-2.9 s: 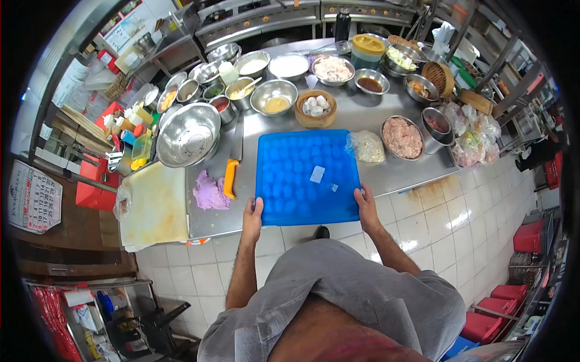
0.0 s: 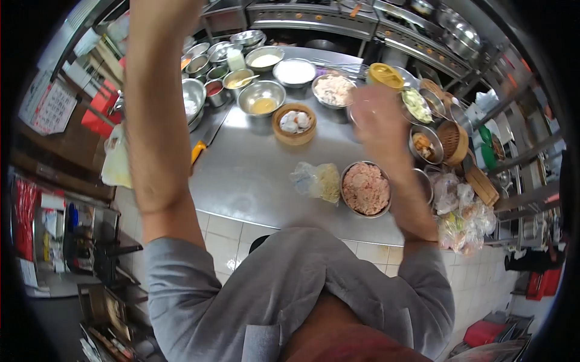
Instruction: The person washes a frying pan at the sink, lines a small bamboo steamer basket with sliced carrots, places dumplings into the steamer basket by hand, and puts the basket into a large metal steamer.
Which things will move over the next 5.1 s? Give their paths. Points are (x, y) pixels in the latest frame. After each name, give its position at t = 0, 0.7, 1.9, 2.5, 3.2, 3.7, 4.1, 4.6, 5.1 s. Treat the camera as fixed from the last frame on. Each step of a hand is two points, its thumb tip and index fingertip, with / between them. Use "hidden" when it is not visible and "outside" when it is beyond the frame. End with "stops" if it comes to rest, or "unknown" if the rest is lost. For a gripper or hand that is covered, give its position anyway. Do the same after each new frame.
bamboo steamer basket with dumplings: (295, 124) (295, 125) (92, 151) (73, 148) (77, 111) (84, 94) (97, 75) (114, 53) (135, 37)
right hand: (357, 102)/(354, 96) (305, 141)/(297, 134) (92, 160)/(87, 157) (71, 156)/(69, 153) (75, 117)/(73, 115) (82, 101)/(80, 98) unknown

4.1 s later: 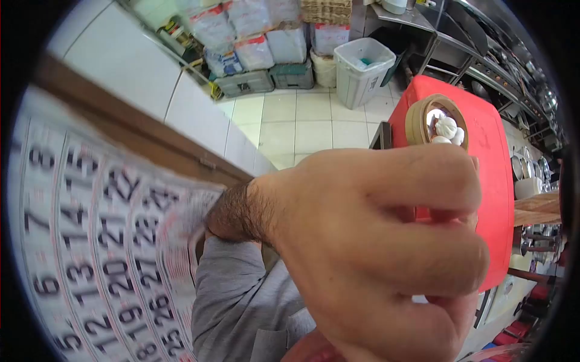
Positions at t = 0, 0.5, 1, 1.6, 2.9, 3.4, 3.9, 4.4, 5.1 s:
bamboo steamer basket with dumplings: (462, 131) (437, 51) (453, 42) (499, 60) (546, 107) hidden hidden hidden hidden
left hand: (454, 250)/(427, 283) (318, 44)/(312, 37) (371, 34)/(372, 32) (443, 29)/(442, 28) (533, 77)/(532, 76) unknown

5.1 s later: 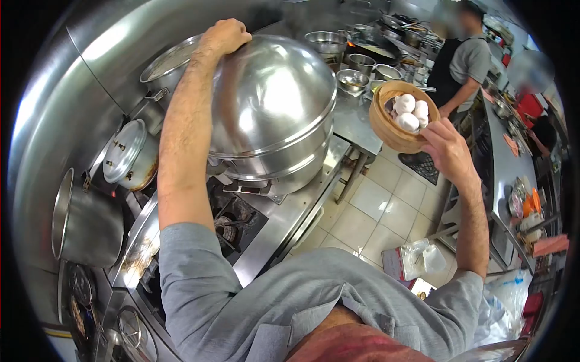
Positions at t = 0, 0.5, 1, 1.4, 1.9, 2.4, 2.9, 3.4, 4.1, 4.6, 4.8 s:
bamboo steamer basket with dumplings: (404, 116) (329, 62) (278, 82) hidden hidden hidden hidden hidden hidden hidden hidden
domed metal steamer lid: (270, 95) (208, 75) (201, 74) (215, 73) (268, 82) (259, 99) (237, 117) stops
left hand: (245, 37)/(241, 36) (138, 46)/(137, 45) (134, 49)/(131, 47) (142, 46)/(138, 43) (222, 31)/(219, 25) (235, 113)/(216, 82) outside outside outside unknown
right hand: (428, 149)/(424, 134) (356, 77)/(347, 66) (292, 77)/(287, 72) (284, 87)/(277, 83) (363, 63)/(359, 51) (360, 226)/(358, 226) (218, 354)/(214, 350) outside unknown

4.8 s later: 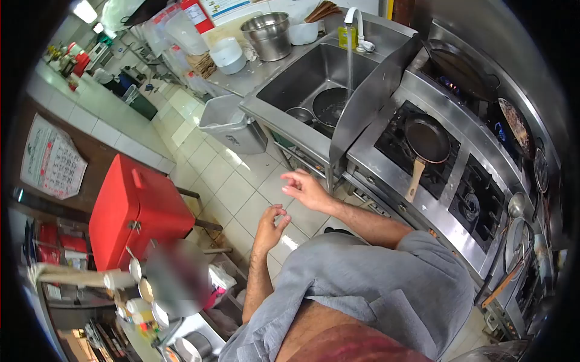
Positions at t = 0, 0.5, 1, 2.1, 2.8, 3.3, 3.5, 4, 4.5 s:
large olive-green frying pan with black handle: (331, 106) (331, 106) (331, 106) (340, 106) (345, 88) (309, 58) (276, 61) (216, 93) (244, 204)
left hand: (291, 219)/(286, 215) (253, 131)/(253, 128) (298, 107)/(299, 104) (309, 125)/(309, 126) (314, 111)/(311, 108) (275, 81)/(271, 83) (242, 85)/(237, 86) (181, 120)/(180, 122) (196, 206)/(197, 211)
right hand: (285, 190)/(283, 179) (319, 70)/(326, 69) (370, 46)/(377, 44) (334, 122)/(333, 125) (337, 111)/(340, 111) (310, 84)/(315, 83) (283, 88)/(285, 89) (222, 121)/(241, 121) (271, 229)/(271, 227)

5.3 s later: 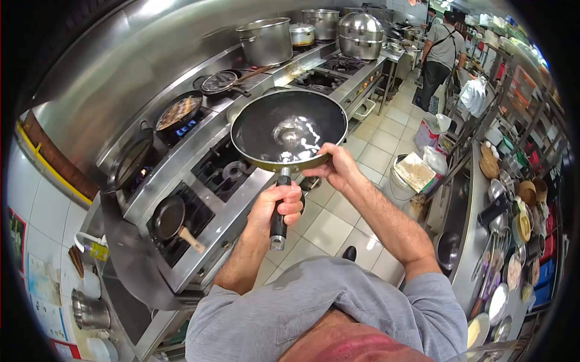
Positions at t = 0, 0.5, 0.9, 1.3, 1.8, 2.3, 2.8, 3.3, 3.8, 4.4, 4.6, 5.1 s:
large olive-green frying pan with black handle: (289, 129) (333, 52) (318, 26) (307, 11) (292, 7) (285, 8) (283, 11) (292, 10) (291, 9) (289, 6) (289, 5) (283, 1)
left hand: (293, 187)/(294, 185) (342, 69)/(340, 73) (327, 33)/(326, 35) (315, 12)/(314, 13) (299, 6)/(299, 6) (291, 6)/(291, 6) (287, 6)/(288, 7) (289, 6)/(288, 6) (289, 7)/(290, 7) (290, 8)/(291, 9) (292, 11)/(292, 11) (291, 14)/(291, 15)
right hand: (320, 149)/(315, 150) (347, 63)/(346, 65) (328, 32)/(328, 34) (308, 14)/(306, 15) (292, 9)/(287, 11) (284, 11)/(282, 14) (282, 11)/(280, 16) (318, 15)/(313, 17) (348, 40)/(345, 41) (350, 48)/(348, 49) stops

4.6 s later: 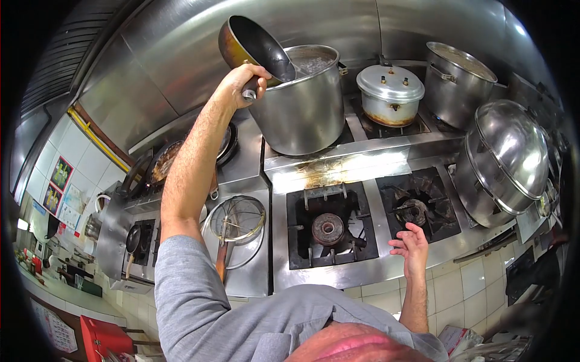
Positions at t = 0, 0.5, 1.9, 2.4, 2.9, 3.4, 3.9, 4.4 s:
large olive-green frying pan with black handle: (256, 52) (228, 48) (90, 308) (88, 301) (88, 269) (102, 249) (106, 250) (115, 244)
left hand: (268, 73)/(262, 74) (256, 87)/(253, 90) (104, 322)/(103, 321) (97, 313)/(97, 312) (91, 287)/(93, 286) (98, 263)/(99, 264) (103, 262)/(102, 262) (115, 253)/(114, 254)
right hand: (405, 232)/(406, 225) (382, 249)/(384, 240) (101, 266)/(103, 263) (81, 254)/(82, 251) (98, 218)/(100, 218) (117, 202)/(122, 202) (124, 214)/(125, 210) (115, 250)/(114, 249)

